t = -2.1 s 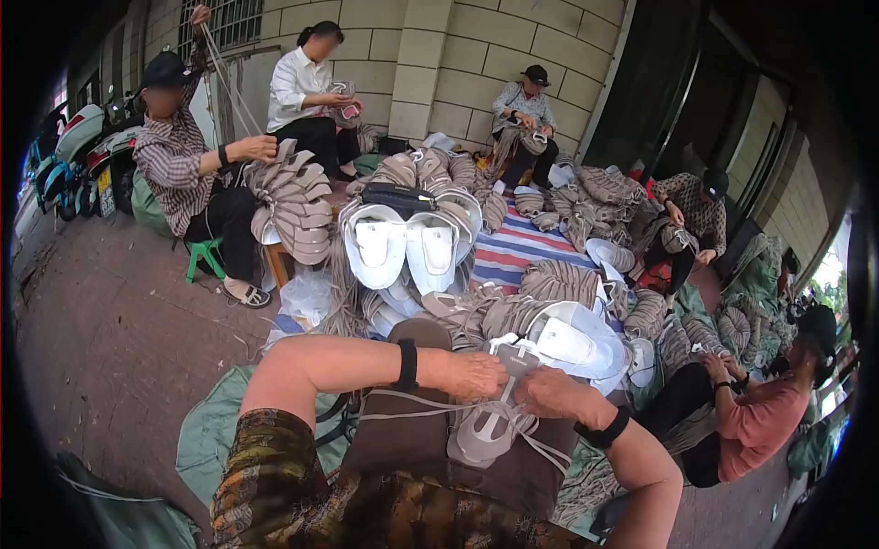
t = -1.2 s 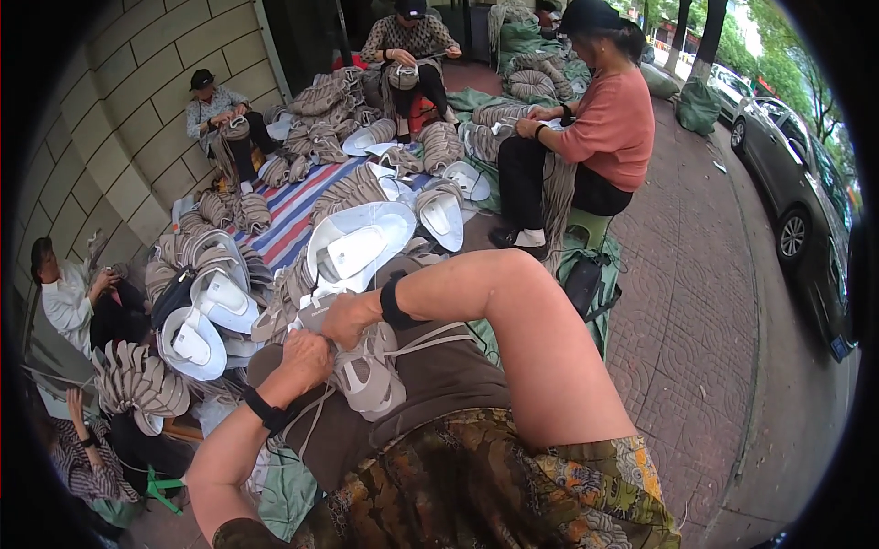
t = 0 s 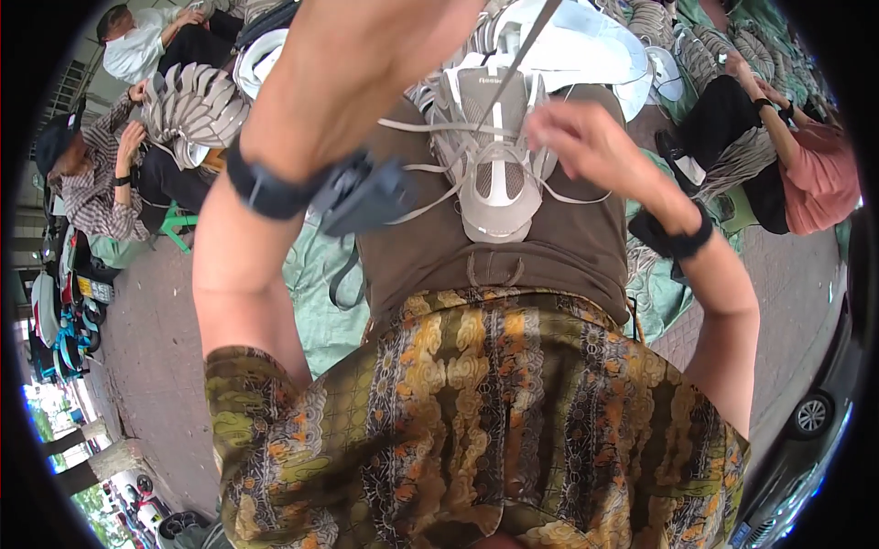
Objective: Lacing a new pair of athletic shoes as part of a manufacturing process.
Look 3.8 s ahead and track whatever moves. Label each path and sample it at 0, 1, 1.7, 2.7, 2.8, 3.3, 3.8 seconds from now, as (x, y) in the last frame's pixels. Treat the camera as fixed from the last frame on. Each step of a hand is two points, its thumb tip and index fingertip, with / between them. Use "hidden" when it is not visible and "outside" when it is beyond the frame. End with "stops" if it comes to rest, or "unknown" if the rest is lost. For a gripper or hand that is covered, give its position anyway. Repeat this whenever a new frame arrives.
flat beige shoelace: (492, 143) (494, 132) (465, 138) (480, 130) (485, 128) (489, 131) (496, 132)
right hand: (537, 130)/(531, 135) (664, 121)/(654, 139) (525, 128)/(519, 134) (504, 117)/(512, 128) (515, 112)/(522, 126) (593, 95)/(589, 108) (766, 143)/(759, 138)

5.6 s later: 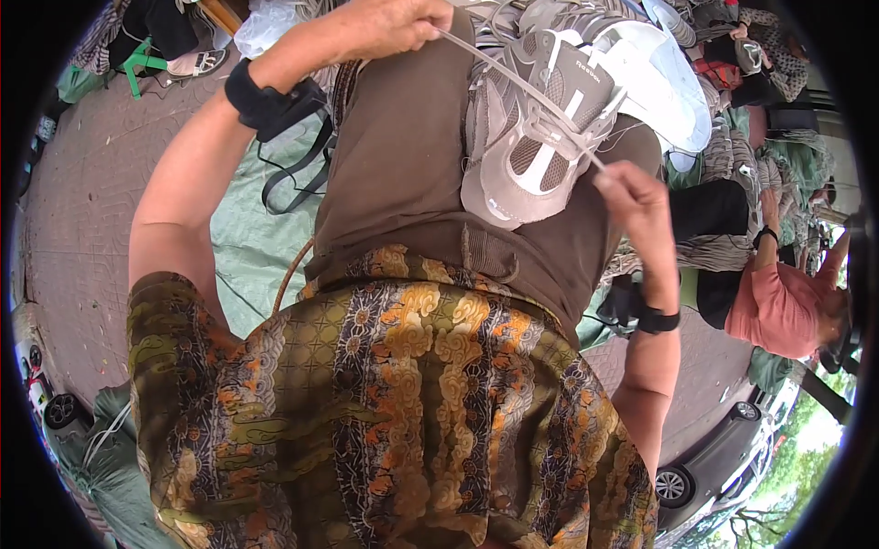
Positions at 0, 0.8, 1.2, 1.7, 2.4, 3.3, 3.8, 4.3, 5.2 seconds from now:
flat beige shoelace: (547, 114) (554, 117) (554, 116) (557, 119) (551, 120) (553, 121) (549, 119) (562, 123) (554, 125)
left hand: (435, 31)/(431, 31) (415, 15)/(417, 20) (380, 23)/(379, 21) (394, 38)/(392, 35) (369, 31)/(369, 22) (132, 105)/(130, 106) (125, 133)/(125, 131) (407, 27)/(416, 23) (518, 81)/(523, 83)
right hand: (606, 173)/(606, 179) (654, 166)/(644, 183) (662, 179)/(663, 203) (652, 183)/(652, 185) (657, 244)/(651, 247) (724, 332)/(726, 333) (721, 356)/(728, 353) (663, 188)/(654, 185) (601, 134)/(594, 134)

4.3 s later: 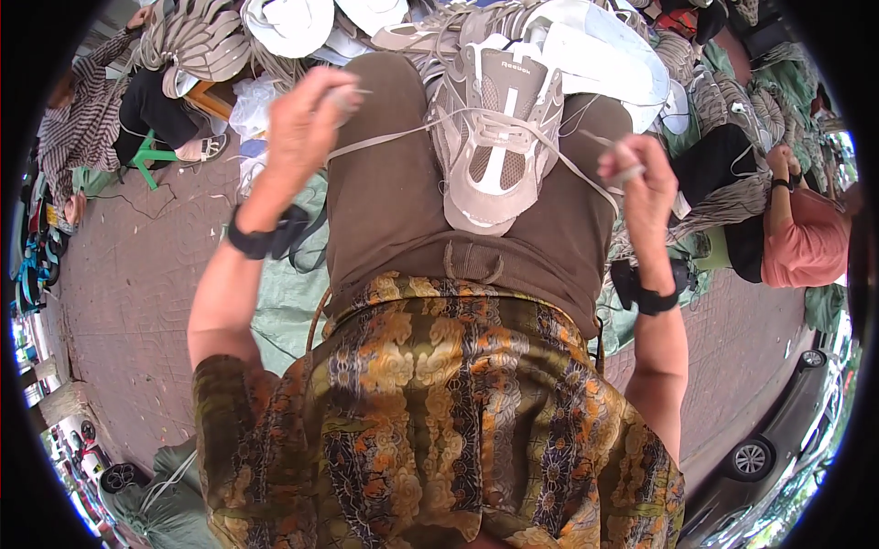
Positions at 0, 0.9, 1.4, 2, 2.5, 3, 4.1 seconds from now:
flat beige shoelace: (501, 124) (504, 127) (507, 128) (503, 127) (503, 128) (508, 132) (512, 146)
left hand: (346, 89)/(353, 83) (458, 100)/(464, 101) (466, 106)/(467, 104) (467, 102)/(466, 98) (470, 104)/(474, 94) (469, 108)/(480, 92) (470, 130)/(467, 125)
right hand: (627, 148)/(619, 149) (549, 120)/(544, 122) (559, 130)/(556, 119) (547, 128)/(547, 111) (545, 121)/(545, 107) (579, 126)/(564, 100) (540, 126)/(548, 129)

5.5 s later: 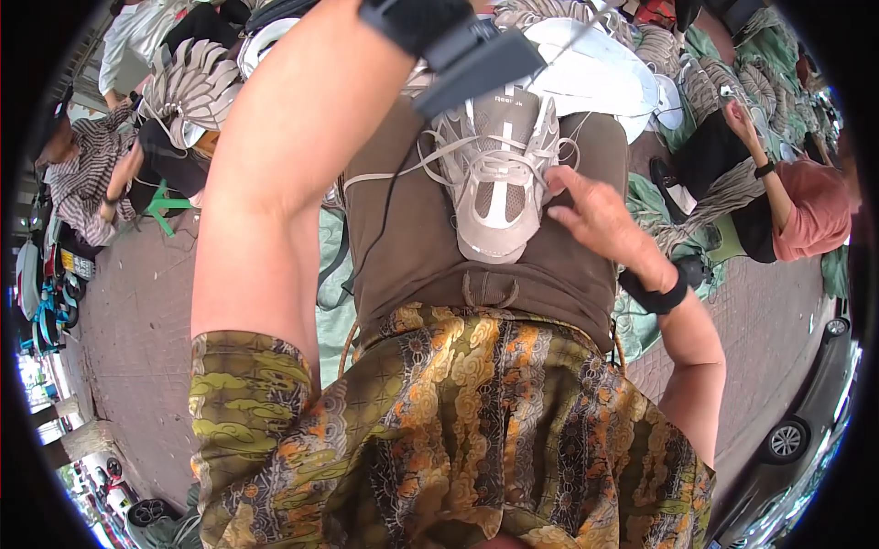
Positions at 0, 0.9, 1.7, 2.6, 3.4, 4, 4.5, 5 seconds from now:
right hand: (557, 208)/(552, 185) (644, 135)/(628, 135) (559, 147)/(550, 156) (527, 165)/(522, 155) (538, 148)/(536, 142) (563, 133)/(557, 124) (524, 137)/(522, 124) (581, 137)/(574, 132)

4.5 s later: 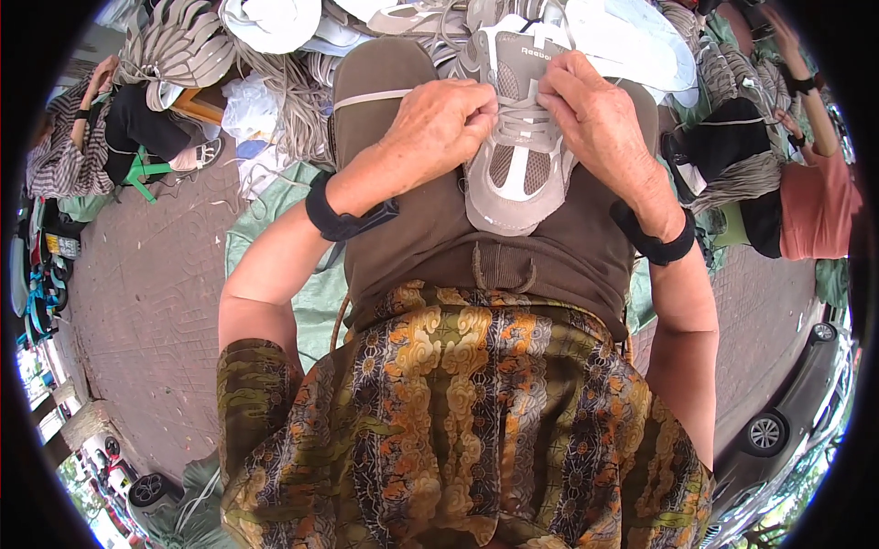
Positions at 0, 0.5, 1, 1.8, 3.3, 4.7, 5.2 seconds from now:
flat beige shoelace: (519, 115) (532, 109) (537, 113) (533, 106) (523, 104) stops
left hand: (484, 115)/(482, 114) (483, 94)/(492, 84) (496, 111)/(503, 99) (405, 92)/(420, 75) (389, 90)/(395, 83) (216, 244)/(217, 239) (226, 194)/(227, 193)
right hand: (550, 97)/(549, 82) (618, 106)/(611, 99) (793, 209)/(792, 198) (673, 152)/(677, 124) (750, 263)/(749, 260) (581, 103)/(583, 101) (578, 110)/(575, 101)

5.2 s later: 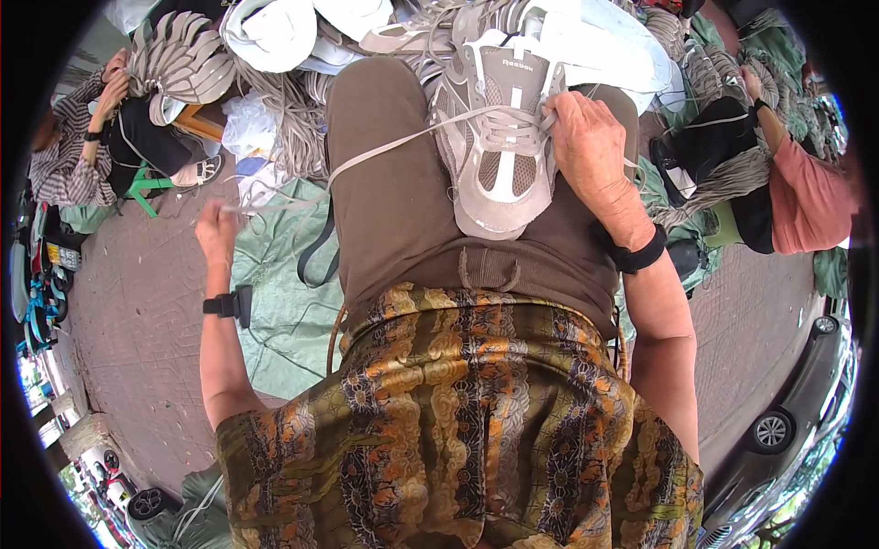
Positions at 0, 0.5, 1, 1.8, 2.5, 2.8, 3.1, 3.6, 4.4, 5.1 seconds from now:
flat beige shoelace: (504, 121) (505, 121) (507, 124) (505, 122) (507, 127) (509, 131) (512, 128) (568, 238) (509, 115) (516, 111)
left hand: (226, 207)/(227, 206) (458, 87)/(463, 83) (471, 102)/(470, 94) (474, 75)/(498, 56) (467, 97)/(477, 97) (482, 96)/(471, 96) (491, 96)/(489, 91) (569, 359)/(596, 348) outside (440, 101)/(439, 97)
right hand: (557, 116)/(554, 108) (552, 110)/(557, 111) (552, 113)/(563, 115) (555, 93)/(549, 78) (564, 113)/(548, 99) (540, 106)/(546, 104) (526, 88)/(531, 93) (172, 131)/(208, 159) (552, 161)/(558, 154) (606, 104)/(598, 104)

